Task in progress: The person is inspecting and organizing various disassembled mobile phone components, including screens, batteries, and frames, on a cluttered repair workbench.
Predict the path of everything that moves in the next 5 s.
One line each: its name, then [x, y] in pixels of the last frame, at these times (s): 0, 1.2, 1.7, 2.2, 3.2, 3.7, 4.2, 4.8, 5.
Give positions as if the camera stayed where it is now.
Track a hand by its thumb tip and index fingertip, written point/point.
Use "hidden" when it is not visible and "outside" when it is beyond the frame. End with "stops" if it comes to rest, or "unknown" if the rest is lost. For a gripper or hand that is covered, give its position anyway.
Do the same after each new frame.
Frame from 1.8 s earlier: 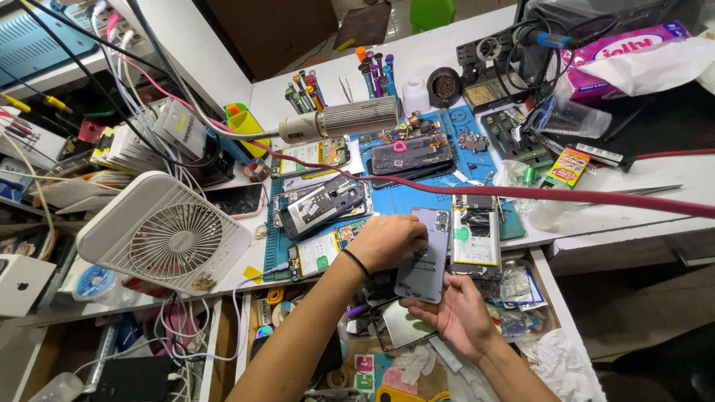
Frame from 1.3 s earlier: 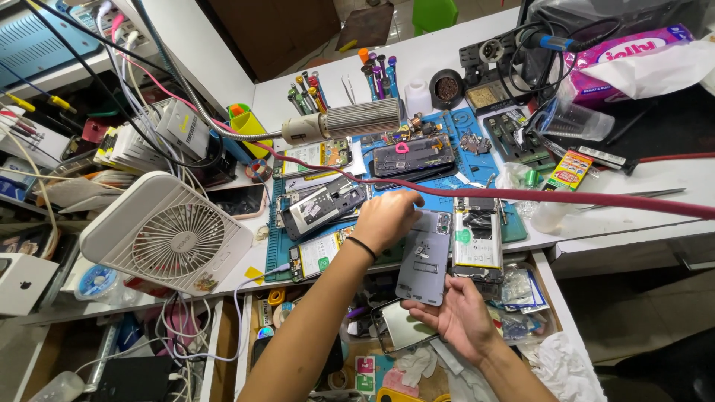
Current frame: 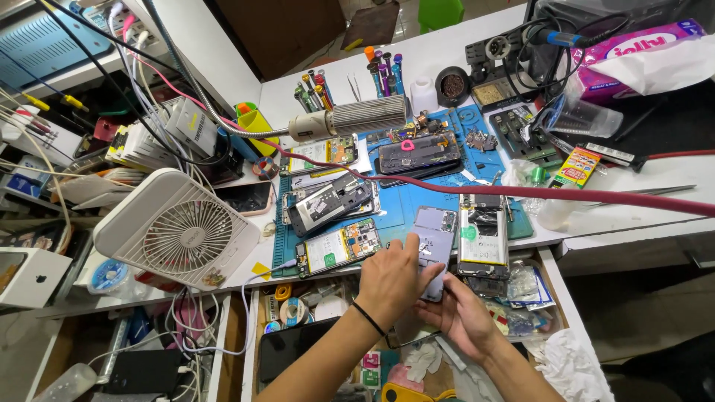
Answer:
lavender phone back cover: [431, 252] [428, 246] [413, 184] [425, 187] [429, 196] stops
opened phone with battery and green sticker: [483, 234] [483, 234] [483, 234] [494, 233] [504, 236] [505, 237] [513, 242] [509, 242] [506, 242]
left hand: [444, 265]/[411, 251] [448, 264]/[418, 225] [420, 209]/[404, 157] [417, 215]/[410, 179] [410, 207]/[426, 175] [412, 206]/[425, 172] [420, 197]/[431, 170] [402, 219]/[414, 171] [401, 217]/[416, 171]
right hand: [445, 274]/[425, 273] [437, 277]/[417, 281] [460, 271]/[447, 276] [501, 275]/[478, 266] [525, 283]/[502, 259] [516, 266]/[501, 248] [524, 274]/[511, 253] stops

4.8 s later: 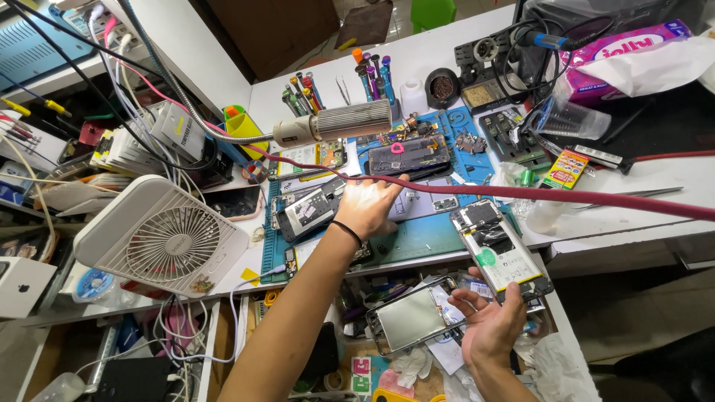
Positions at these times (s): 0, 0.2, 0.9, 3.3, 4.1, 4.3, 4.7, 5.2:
left hand: [393, 226]/[404, 177] [392, 224]/[406, 178] [385, 232]/[401, 173] [426, 389]/[408, 371] [382, 177]/[390, 155] [375, 173]/[391, 155] stops

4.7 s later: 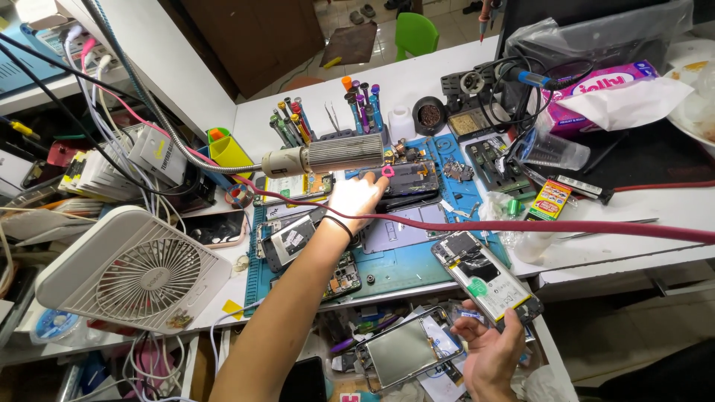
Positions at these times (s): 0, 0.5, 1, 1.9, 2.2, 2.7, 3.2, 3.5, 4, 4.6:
opened phone with battery and green sticker: [486, 279] [486, 278] [485, 278] [491, 284] [493, 283] [496, 283] [468, 289] [438, 321] [412, 336] [429, 330]
left hand: [364, 198]/[381, 184] [363, 195]/[378, 183] [381, 220]/[371, 203] [402, 277]/[396, 282] [417, 272]/[413, 278] [410, 270]/[405, 280] [415, 332]/[421, 247] [405, 359]/[431, 276] [365, 352]/[419, 299] [341, 349]/[345, 292]
right hand: [509, 312]/[493, 290] [510, 312]/[494, 288] [508, 313]/[492, 290] [525, 316]/[491, 302] [527, 316]/[493, 297] [529, 316]/[496, 299] [510, 315]/[479, 295] [476, 318]/[448, 316] [483, 314]/[407, 333] [461, 327]/[402, 321]

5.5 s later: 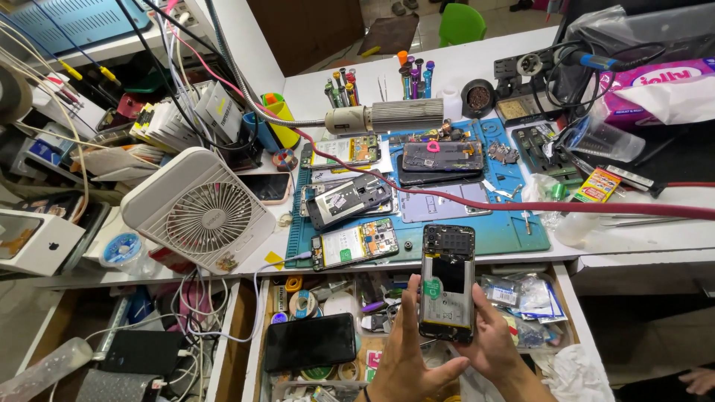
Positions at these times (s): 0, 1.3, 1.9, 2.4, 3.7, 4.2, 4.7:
opened phone with battery and green sticker: [447, 283] [424, 322] [420, 322] [474, 281] [537, 260] [531, 260] [528, 259]
black phone frame with silver panel: [467, 311] [467, 311] [467, 311] [467, 311] [457, 198] stops
left hand: [466, 360]/[404, 293] [409, 328]/[433, 296] [409, 326]/[433, 297] [399, 307]/[401, 281] [430, 217]/[442, 180] [428, 225]/[443, 174] [429, 224]/[444, 176]
right hand: [476, 286]/[436, 281] [448, 305]/[413, 310] [444, 305]/[408, 312] [509, 284]/[463, 270] [567, 276]/[533, 245] [561, 273]/[525, 244] [559, 272]/[517, 246]

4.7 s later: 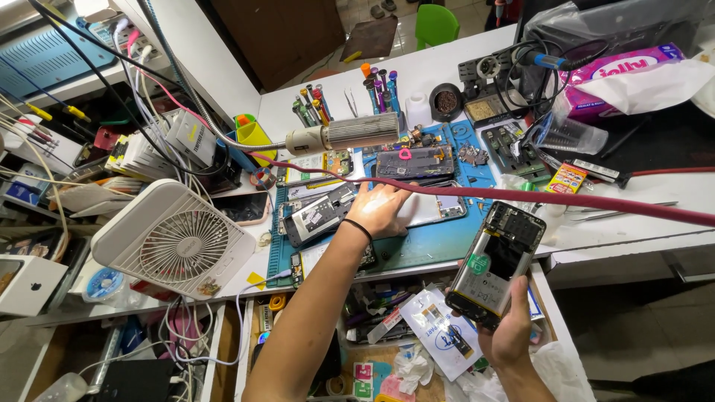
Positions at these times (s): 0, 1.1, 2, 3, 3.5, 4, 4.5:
opened phone with battery and green sticker: [495, 265] [452, 288] [411, 193] [421, 275] [425, 273] [424, 228] [419, 207]
left hand: [404, 233]/[415, 185] [432, 295]/[459, 269] [413, 216]/[404, 196] [430, 290]/[433, 261] [432, 297]/[416, 256] [430, 261]/[418, 219] [414, 226]/[424, 191]
right hand: [522, 276]/[485, 251] [481, 281]/[440, 291] [475, 272]/[427, 303] [447, 308]/[438, 270] [452, 305]/[439, 268] [460, 282]/[439, 258] [459, 282]/[441, 263]

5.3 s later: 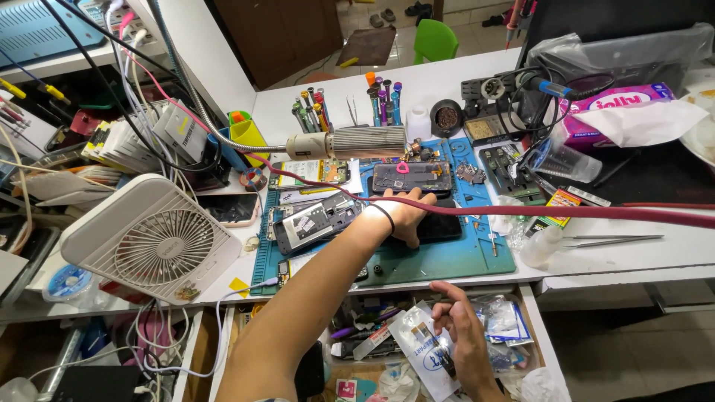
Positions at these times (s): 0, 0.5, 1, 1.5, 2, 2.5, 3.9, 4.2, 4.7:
metal tweezers: [612, 240] [612, 240] [612, 240] [612, 240] [612, 240] [613, 247] [424, 399] outside outside
crumpled white tissue: [538, 386] [538, 386] [538, 386] [538, 386] [538, 386] [538, 386] outside outside [337, 398]
left hand: [415, 248]/[432, 206] [414, 241]/[435, 208] [410, 238]/[434, 207] [401, 342]/[405, 310] [358, 360]/[352, 337] [342, 342]/[336, 323] [353, 393]/[351, 388] outside/[374, 388] [341, 399]/[325, 381]
right hand: [457, 303]/[433, 284] [460, 303]/[433, 285] [459, 303]/[433, 286] [471, 316]/[445, 300] [630, 270]/[626, 259] [636, 249]/[622, 241] outside/[445, 392] outside outside

